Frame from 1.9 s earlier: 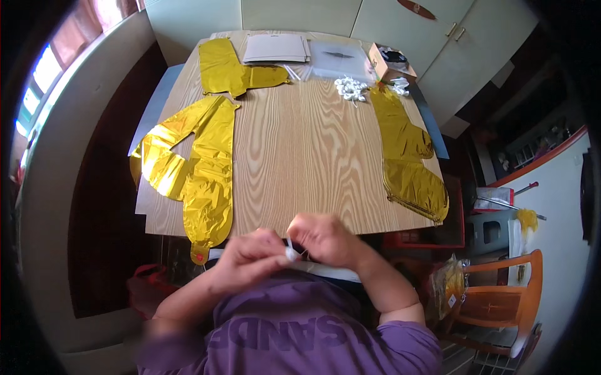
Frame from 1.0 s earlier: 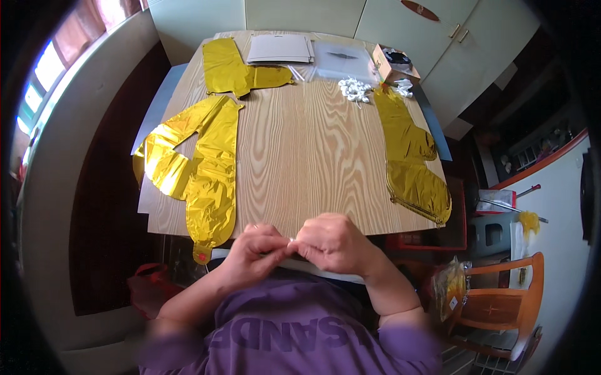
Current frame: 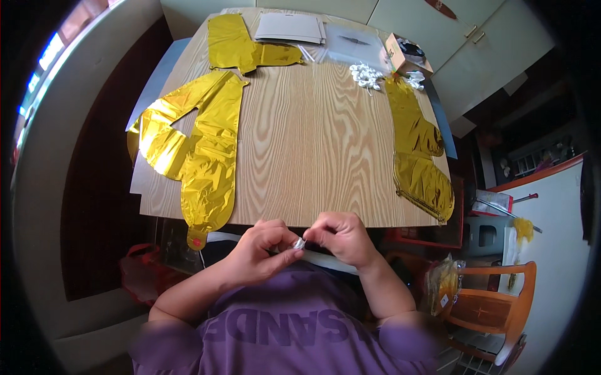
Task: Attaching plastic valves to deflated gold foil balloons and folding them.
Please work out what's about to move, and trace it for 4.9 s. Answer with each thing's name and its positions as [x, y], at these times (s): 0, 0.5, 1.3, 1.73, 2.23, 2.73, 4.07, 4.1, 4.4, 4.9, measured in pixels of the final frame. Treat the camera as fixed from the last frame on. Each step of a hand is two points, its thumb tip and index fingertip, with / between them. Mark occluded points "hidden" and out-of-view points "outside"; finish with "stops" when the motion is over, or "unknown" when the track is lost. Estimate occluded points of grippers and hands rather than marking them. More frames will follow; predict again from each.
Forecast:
white ribbon coil: [299, 244] [295, 236] [300, 242] [317, 229] [373, 104] hidden hidden hidden hidden hidden
left hand: [297, 254]/[297, 244] [295, 245]/[299, 240] [295, 249]/[302, 248] [308, 225]/[313, 227] [290, 205]/[299, 193] [279, 268]/[291, 259] [268, 238]/[269, 237] stops
right hand: [306, 236]/[310, 237] [306, 241]/[305, 231] [309, 251]/[303, 234] [322, 232]/[326, 224] [374, 101]/[375, 102] [377, 139]/[375, 134] [286, 240]/[285, 237] stops

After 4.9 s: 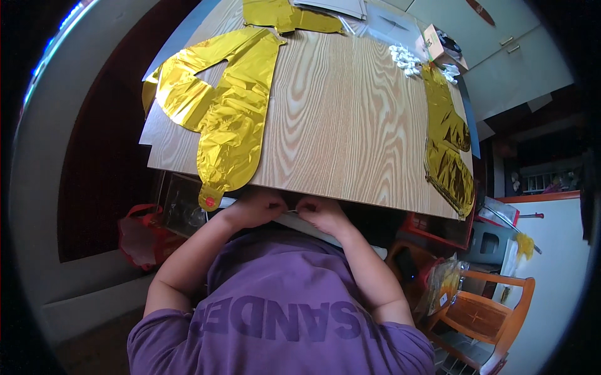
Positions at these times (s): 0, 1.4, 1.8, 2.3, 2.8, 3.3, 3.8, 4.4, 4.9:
white ribbon coil: [292, 211] [305, 230] [297, 221] [329, 237] [301, 224] [318, 224] [335, 225] [347, 237] [325, 181]
left hand: [283, 210]/[284, 207] [291, 242]/[300, 236] [281, 227]/[282, 218] [304, 260]/[317, 263] [285, 195]/[298, 195] [304, 233]/[320, 230] [309, 229]/[327, 232] [326, 242]/[346, 244] [304, 183]/[315, 181]
right hand: [299, 212]/[298, 209] [308, 236]/[310, 231] [314, 221]/[305, 227] [335, 220]/[337, 218] [309, 269]/[309, 271] [321, 215]/[325, 216] [340, 195]/[341, 199] [352, 189]/[352, 190] [324, 225]/[329, 225]

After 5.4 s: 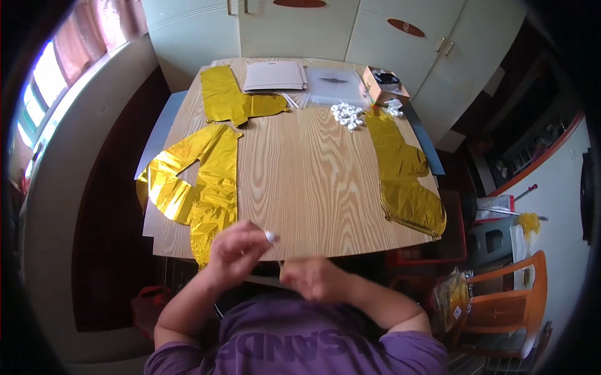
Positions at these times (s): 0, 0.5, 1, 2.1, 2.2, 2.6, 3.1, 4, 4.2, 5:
white ribbon coil: [270, 236] [297, 280] [300, 277] [301, 271] [298, 277] [290, 262] [285, 242] [293, 260] [293, 264] [285, 253]
left hand: [268, 246]/[272, 239] [290, 288]/[296, 287] [292, 285]/[295, 284] [298, 277]/[306, 275] [291, 281]/[300, 276] [289, 273]/[296, 265] [283, 252]/[290, 245] [291, 273]/[295, 262] [295, 272]/[295, 268] [280, 267]/[288, 254]
right hand: [284, 280]/[289, 281] [293, 256]/[298, 255] [294, 255]/[301, 256] [302, 237]/[305, 239] [299, 233]/[302, 233] [292, 246]/[297, 247] [289, 247]/[298, 245] [301, 264]/[303, 262] [302, 255]/[306, 253] [297, 267]/[298, 259]

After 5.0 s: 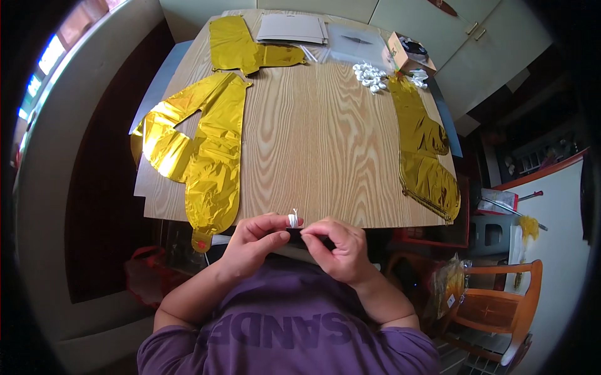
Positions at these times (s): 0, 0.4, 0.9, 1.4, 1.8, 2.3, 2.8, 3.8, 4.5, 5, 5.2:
white ribbon coil: [293, 220] [295, 226] [299, 228] [305, 256] [317, 230] [333, 194] [367, 93] stops
white ribbon coil: hidden hidden hidden hidden hidden hidden hidden [283, 243] [284, 248] [279, 261] [276, 244]
left hand: [285, 236]/[296, 221] [285, 239]/[298, 226] [292, 245]/[299, 228] [295, 260]/[303, 262] [297, 254]/[306, 256] [295, 205]/[311, 204] [291, 234]/[299, 230] [274, 244]/[272, 242] [276, 257]/[279, 250] [267, 269]/[270, 266] [267, 238]/[273, 233]
right hand: [306, 238]/[308, 229] [299, 225]/[297, 218] [300, 237]/[312, 239] [306, 262]/[306, 250] [303, 263]/[313, 251] [338, 191]/[341, 195] [369, 85]/[375, 92] [294, 250]/[295, 247] [288, 246]/[289, 246] [289, 260]/[289, 261] [278, 274]/[279, 269]

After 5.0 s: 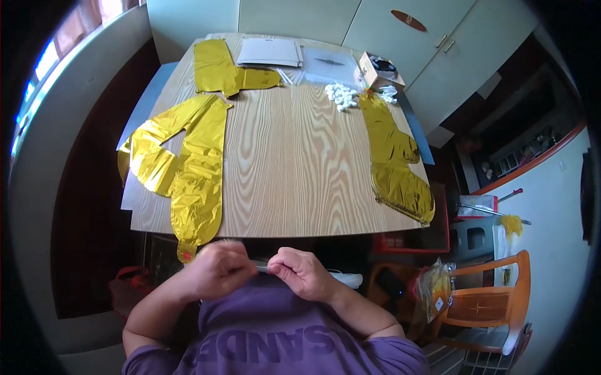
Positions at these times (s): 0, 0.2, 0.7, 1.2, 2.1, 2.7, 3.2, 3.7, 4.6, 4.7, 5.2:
white ribbon coil: [262, 268] [259, 252] [285, 271] [259, 237] [269, 249] [267, 236] [296, 241] [297, 250] [292, 237] [267, 192] [275, 202]
left hand: [251, 276]/[254, 273] [250, 245]/[255, 241] [272, 277]/[281, 275] [249, 240]/[260, 232] [256, 245]/[267, 240] [267, 255]/[277, 249] [282, 247]/[290, 240] [289, 256]/[295, 253] [276, 233]/[280, 228] [261, 205]/[266, 198] [272, 213]/[276, 210]
right hand: [272, 267]/[271, 269] [262, 281]/[262, 277] [289, 262]/[290, 263] [272, 288]/[271, 284] [276, 276]/[281, 278] [283, 271]/[287, 273] [294, 236]/[298, 236] [300, 230]/[301, 231] [284, 217]/[289, 216] [282, 249]/[286, 245] [285, 215]/[287, 215]

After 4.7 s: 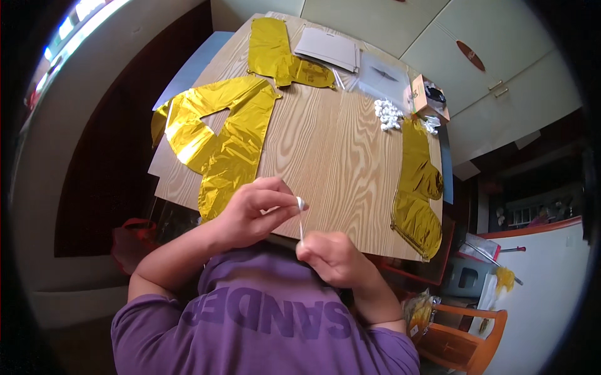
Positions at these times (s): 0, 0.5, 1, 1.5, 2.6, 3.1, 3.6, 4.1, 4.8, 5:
white ribbon coil: [300, 203] [305, 213] [306, 206] [306, 204] [311, 214] [304, 225] [306, 234] [306, 226] [306, 238] [308, 243]
left hand: [291, 212]/[298, 208] [300, 223]/[304, 221] [303, 214]/[306, 210] [299, 207]/[305, 212] [308, 228]/[308, 219] [303, 233]/[302, 229] [305, 243]/[303, 240] [306, 234]/[307, 231] [303, 236]/[307, 240] [308, 234]/[310, 241]
right hand: [300, 257]/[305, 254] [310, 226]/[312, 227] [310, 229]/[314, 232] [305, 216]/[311, 216] [309, 223]/[324, 223] [317, 214]/[321, 215] [316, 238]/[317, 228] [315, 232]/[318, 225] [311, 243]/[317, 230] [312, 245]/[317, 239]

